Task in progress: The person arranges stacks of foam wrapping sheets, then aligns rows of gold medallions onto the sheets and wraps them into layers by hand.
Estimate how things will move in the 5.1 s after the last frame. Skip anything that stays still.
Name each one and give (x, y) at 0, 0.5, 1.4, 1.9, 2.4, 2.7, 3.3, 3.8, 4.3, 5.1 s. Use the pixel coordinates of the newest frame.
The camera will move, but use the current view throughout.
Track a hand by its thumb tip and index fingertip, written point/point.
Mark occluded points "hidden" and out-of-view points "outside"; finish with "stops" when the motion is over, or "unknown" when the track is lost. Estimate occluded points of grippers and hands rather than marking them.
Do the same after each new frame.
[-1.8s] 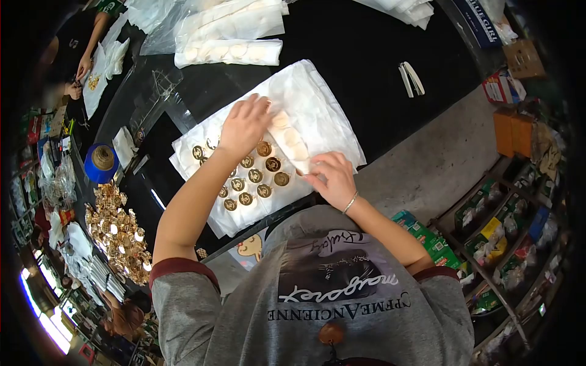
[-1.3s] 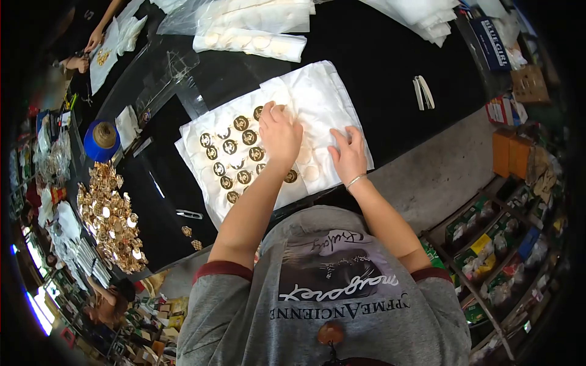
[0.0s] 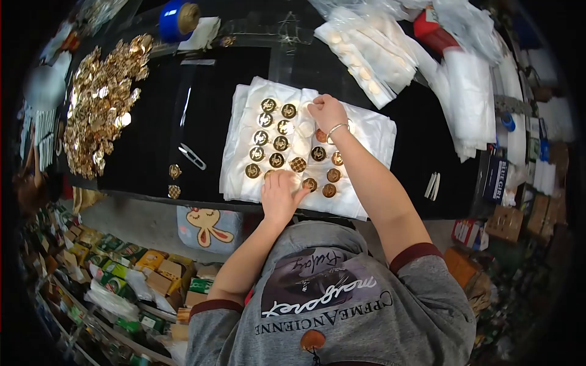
white foam wrap with gold medallions: (316, 152) (321, 149) (306, 150) (294, 151) (293, 150) (295, 145) (306, 150) stops
white foam wrap with gold medallions: (353, 66) (353, 66) (353, 66) (353, 66) (353, 66) (353, 66) (353, 70) (351, 71) (350, 71) (352, 164)
left hand: (301, 188)/(290, 173) (315, 190)/(313, 174) (272, 189)/(264, 182) (263, 188)/(257, 186) (252, 189)/(244, 190) (245, 178)/(240, 177) (318, 95)/(313, 92) (346, 53)/(339, 59) (325, 38)/(313, 36) (365, 105)/(369, 119)
right hand: (310, 108)/(318, 107) (308, 109)/(317, 106) (294, 103)/(304, 107) (262, 90)/(263, 94) (270, 102)/(277, 108) (263, 93)/(269, 97) (381, 98)/(397, 91) (376, 91)/(386, 89) (376, 88)/(380, 90) (354, 207)/(354, 208)

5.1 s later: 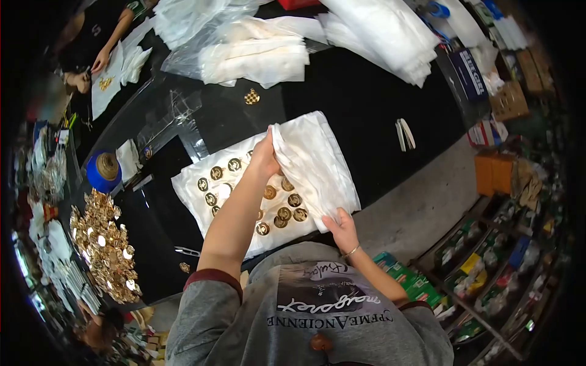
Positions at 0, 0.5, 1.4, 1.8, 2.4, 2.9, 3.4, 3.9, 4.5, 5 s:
white foam wrap with gold medallions: (304, 178) (316, 173) (311, 175) (302, 178) (297, 180) (283, 187) (272, 192) (269, 194) (266, 191) (261, 191)
left hand: (272, 126)/(284, 135) (302, 127)/(290, 120) (301, 152)/(305, 142) (271, 159)/(277, 150) (263, 168)/(271, 160) (254, 172)/(262, 160) (230, 180)/(236, 170) (229, 179)/(233, 173) (229, 181)/(219, 181) (191, 197)/(189, 198)
right hand: (325, 218)/(326, 219) (337, 209)/(339, 212) (319, 209)/(327, 196) (318, 216)/(323, 210) (301, 231)/(307, 222) (291, 228)/(298, 222) (277, 239)/(284, 238) (264, 246)/(271, 244) (253, 244)/(260, 244) (235, 254)/(238, 253)

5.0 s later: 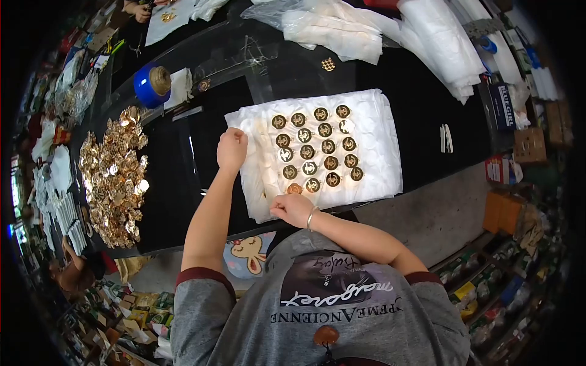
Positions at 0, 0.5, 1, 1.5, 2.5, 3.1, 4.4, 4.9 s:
white foam wrap with gold medallions: (332, 40) (332, 40) (332, 40) (332, 40) (332, 40) (331, 40) (358, 139) (365, 144)
gold checkered medallion: (328, 65) (328, 65) (328, 65) (325, 67) (358, 173) hidden hidden hidden
left hand: (244, 136)/(240, 137) (270, 196)/(265, 194) (276, 184)/(264, 174) unknown
right hand: (275, 206)/(279, 206) (282, 141)/(282, 127) (304, 106)/(304, 105) (326, 72)/(330, 65) (363, 179)/(366, 177) (352, 54)/(356, 41) (367, 177)/(370, 175) (399, 173)/(401, 171)

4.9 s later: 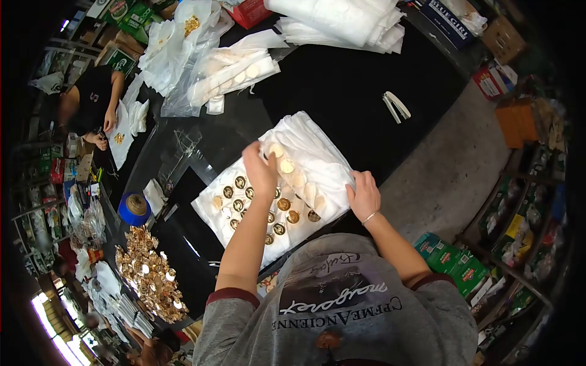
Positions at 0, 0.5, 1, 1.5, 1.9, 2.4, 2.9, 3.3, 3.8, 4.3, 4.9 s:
white foam wrap with gold medallions: (300, 174) (286, 176) (284, 184) (276, 187) (266, 199) (267, 201) (256, 215) (247, 224) (245, 223) (253, 201) (253, 201)
left hand: (276, 156)/(268, 146) (303, 214)/(305, 194) (291, 219)/(281, 217) (303, 223)/(296, 222) (290, 242)/(283, 240) (283, 241)/(275, 240) (265, 249)/(259, 251) (261, 258)/(258, 259) (255, 258)/(250, 258) (247, 224)/(233, 218) (217, 203)/(211, 204)
right hand: (347, 182)/(350, 178) (320, 171)/(315, 160) (318, 175)/(314, 166) (256, 159)/(261, 154) (236, 169)/(245, 164) (240, 168)/(250, 164) (229, 179)/(235, 178) (201, 197)/(208, 196) (208, 199)/(213, 198) (254, 151)/(254, 150) (249, 76)/(242, 67)

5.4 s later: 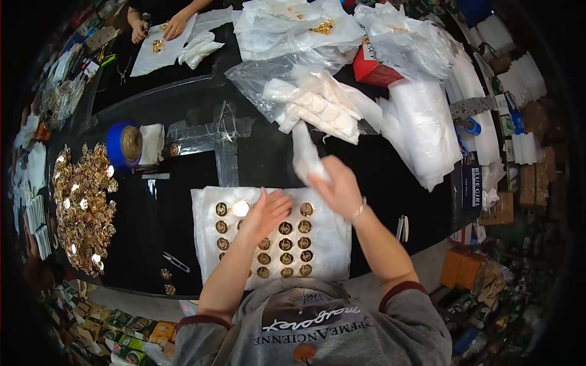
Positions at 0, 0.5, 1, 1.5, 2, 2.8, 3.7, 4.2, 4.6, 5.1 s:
white foam wrap with gold medallions: (309, 157) (310, 248) (313, 239) (313, 228) (315, 235) (299, 237) (282, 233) (280, 230) (278, 230) (268, 234)
left hand: (262, 189)/(281, 194) (298, 214)/(294, 206) (315, 215)/(317, 204) (326, 251)/(321, 244) (324, 241)/(325, 235) (301, 256)/(302, 248) (284, 269)/(283, 262) (273, 268)/(266, 258) (279, 286)/(276, 281) (255, 289)/(251, 287)
right hand: (314, 178)/(320, 170) (322, 276)/(327, 279) (323, 263)/(327, 266) (333, 230)/(335, 231) (334, 229)/(337, 230) (335, 227)/(337, 227) (335, 228)/(338, 228) (337, 229)/(340, 229) (295, 219)/(298, 216) (260, 195)/(265, 202)

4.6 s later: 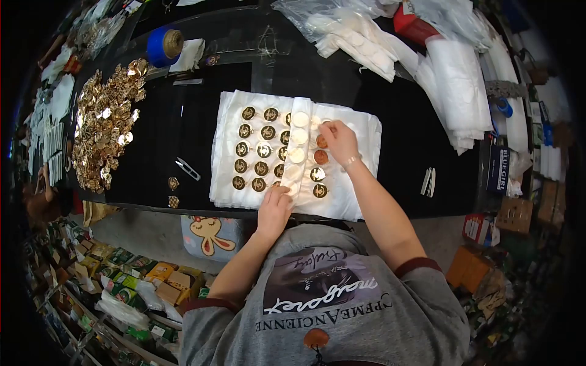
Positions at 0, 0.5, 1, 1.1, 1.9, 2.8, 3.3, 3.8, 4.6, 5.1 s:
white foam wrap with gold medallions: (302, 152) (289, 153) (287, 150) (284, 152) (277, 152) (282, 153) (290, 150) stops
white foam wrap with gold medallions: (366, 55) (366, 55) (366, 55) (366, 55) (366, 55) (366, 55) (366, 55) (359, 53) (364, 58) (339, 172)
left hand: (293, 206)/(290, 197) (265, 204)/(261, 203) (263, 199)/(258, 194) (252, 200)/(248, 195) (231, 191)/(230, 190) (224, 182)/(218, 179) (277, 154)/(271, 138) (268, 116)/(250, 98) (305, 93)/(323, 105) (330, 127)/(342, 132)
right hand: (323, 128)/(327, 129) (292, 97)/(295, 106) (286, 105)/(295, 111) (274, 99)/(281, 107) (258, 95)/(270, 102) (244, 106)/(248, 106) (341, 106)/(342, 104) (376, 65)/(385, 56) (376, 72)/(378, 60) (348, 208)/(342, 204)

